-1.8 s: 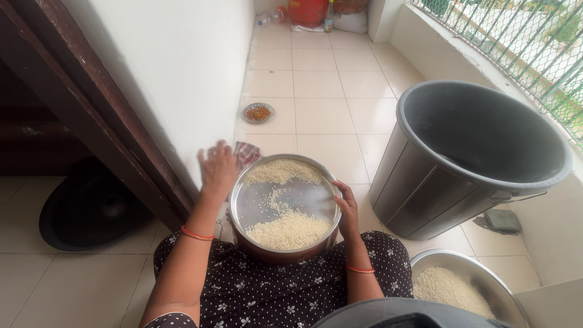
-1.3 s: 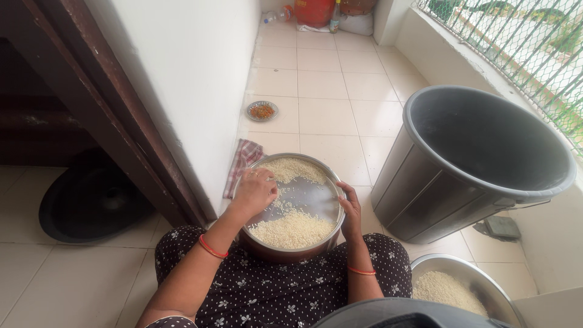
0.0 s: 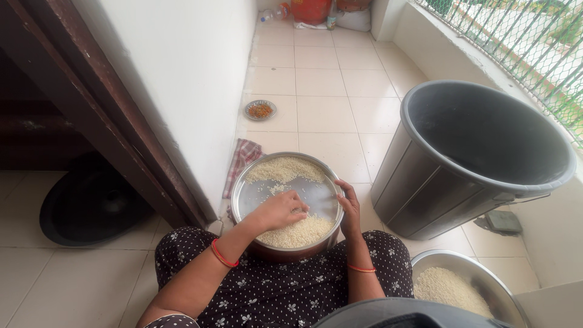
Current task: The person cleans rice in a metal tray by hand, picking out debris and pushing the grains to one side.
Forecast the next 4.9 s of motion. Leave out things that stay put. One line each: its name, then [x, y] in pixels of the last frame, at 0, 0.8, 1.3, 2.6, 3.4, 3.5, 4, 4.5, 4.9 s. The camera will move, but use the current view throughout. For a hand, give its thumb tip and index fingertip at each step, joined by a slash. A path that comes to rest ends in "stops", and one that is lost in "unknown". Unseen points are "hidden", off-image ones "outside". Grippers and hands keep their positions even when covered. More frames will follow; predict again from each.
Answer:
left hand: [304, 217]/[305, 212] [288, 190]/[293, 188] [282, 181]/[295, 175] [283, 140]/[274, 156] stops
right hand: [338, 196]/[337, 182] [340, 196]/[337, 183] [339, 197]/[336, 183] [337, 193]/[335, 179] [293, 184]/[286, 189] [290, 185]/[280, 191] [284, 190]/[285, 191] [296, 186]/[289, 184] [299, 186]/[298, 189]

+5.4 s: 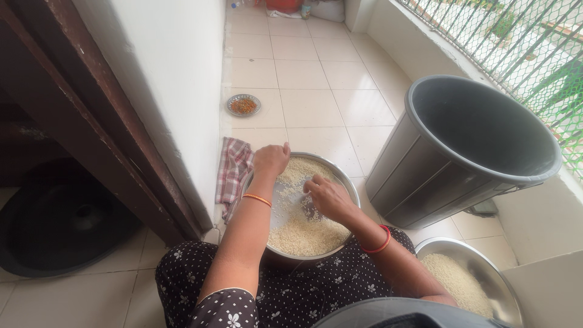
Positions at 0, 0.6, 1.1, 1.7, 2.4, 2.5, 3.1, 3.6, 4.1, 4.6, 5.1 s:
left hand: [287, 143]/[280, 158] [288, 143]/[280, 158] [289, 143]/[280, 158] [288, 143]/[280, 158] [289, 143]/[280, 159] [289, 143]/[280, 159] [289, 143]/[280, 157] [289, 144]/[281, 157] [287, 138]/[287, 150] [296, 143]/[286, 150] [295, 135]/[292, 147]
right hand: [313, 191]/[308, 191] [313, 194]/[306, 192] [313, 189]/[299, 189] [312, 192]/[304, 191] [310, 190]/[299, 190] [311, 190]/[301, 189] [308, 199]/[295, 195] [291, 211]/[287, 205] [280, 211]/[274, 202] [284, 194]/[281, 186] [307, 196]/[303, 197]

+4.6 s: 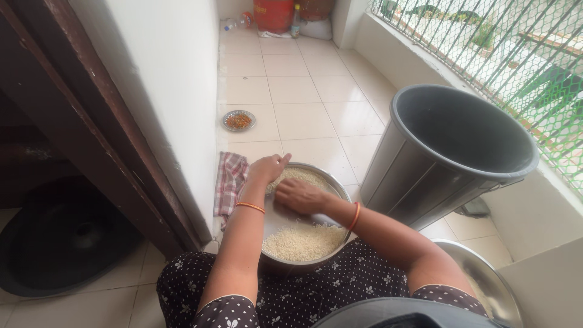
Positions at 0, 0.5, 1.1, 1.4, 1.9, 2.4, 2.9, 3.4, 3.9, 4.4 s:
left hand: [288, 155]/[279, 163] [287, 148]/[285, 159] [261, 175]/[268, 167] [259, 175]/[258, 168] [263, 178]/[257, 170] [265, 184]/[260, 174] stops
right hand: [279, 204]/[276, 196] [301, 204]/[297, 205] [299, 189]/[294, 185] [317, 200]/[318, 205] [325, 216]/[323, 218] [306, 197]/[302, 198] [308, 187]/[301, 187] [297, 223]/[295, 221] [312, 181]/[303, 182] [313, 187]/[308, 186]

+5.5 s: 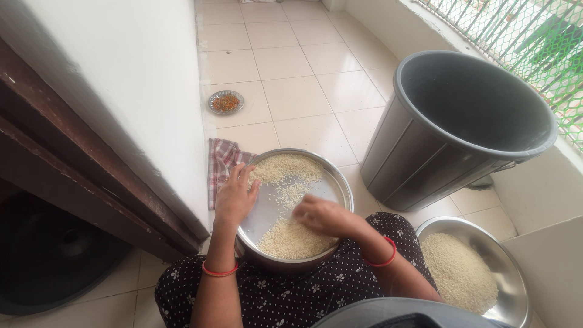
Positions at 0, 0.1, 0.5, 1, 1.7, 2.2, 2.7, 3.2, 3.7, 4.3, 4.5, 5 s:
right hand: [300, 215]/[297, 212] [294, 233]/[290, 228] [291, 183]/[279, 179] [288, 203]/[281, 199] [300, 187]/[288, 192] [263, 193]/[261, 190] [258, 204]/[264, 202] [281, 181]/[286, 188] [331, 137]/[322, 119] [295, 196]/[291, 190] [294, 190]/[286, 178] [303, 210]/[305, 215]

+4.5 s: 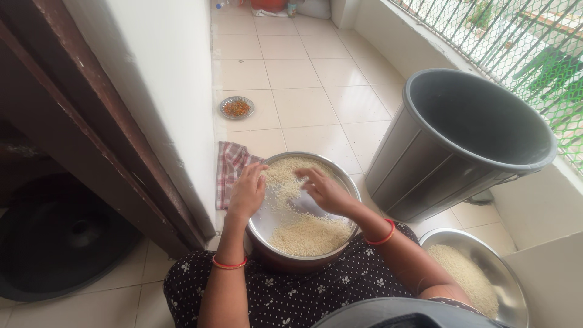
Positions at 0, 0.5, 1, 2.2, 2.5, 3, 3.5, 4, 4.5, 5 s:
right hand: [304, 187]/[296, 176] [311, 208]/[312, 213] [305, 199]/[294, 196] [280, 223]/[263, 222] [284, 192]/[273, 183] [279, 180]/[272, 171] [291, 180]/[282, 170] [296, 195]/[289, 188] [290, 235]/[289, 234] [301, 187]/[293, 185]

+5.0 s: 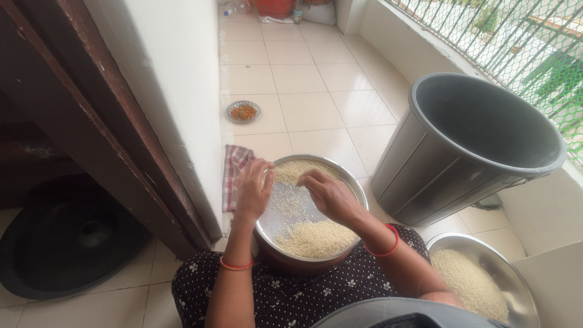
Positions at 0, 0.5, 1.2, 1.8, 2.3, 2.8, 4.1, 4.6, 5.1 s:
left hand: [272, 171]/[272, 166] outside/[238, 324] outside outside outside outside [313, 281]/[310, 267] [295, 209]/[291, 201] [262, 186]/[260, 178]
right hand: [307, 188]/[300, 186] [316, 215]/[313, 209] [301, 235]/[295, 228] [304, 201]/[295, 200] [288, 203]/[284, 208] [281, 203]/[284, 203] [308, 235]/[301, 222] [316, 217]/[313, 210] [322, 209]/[317, 206]

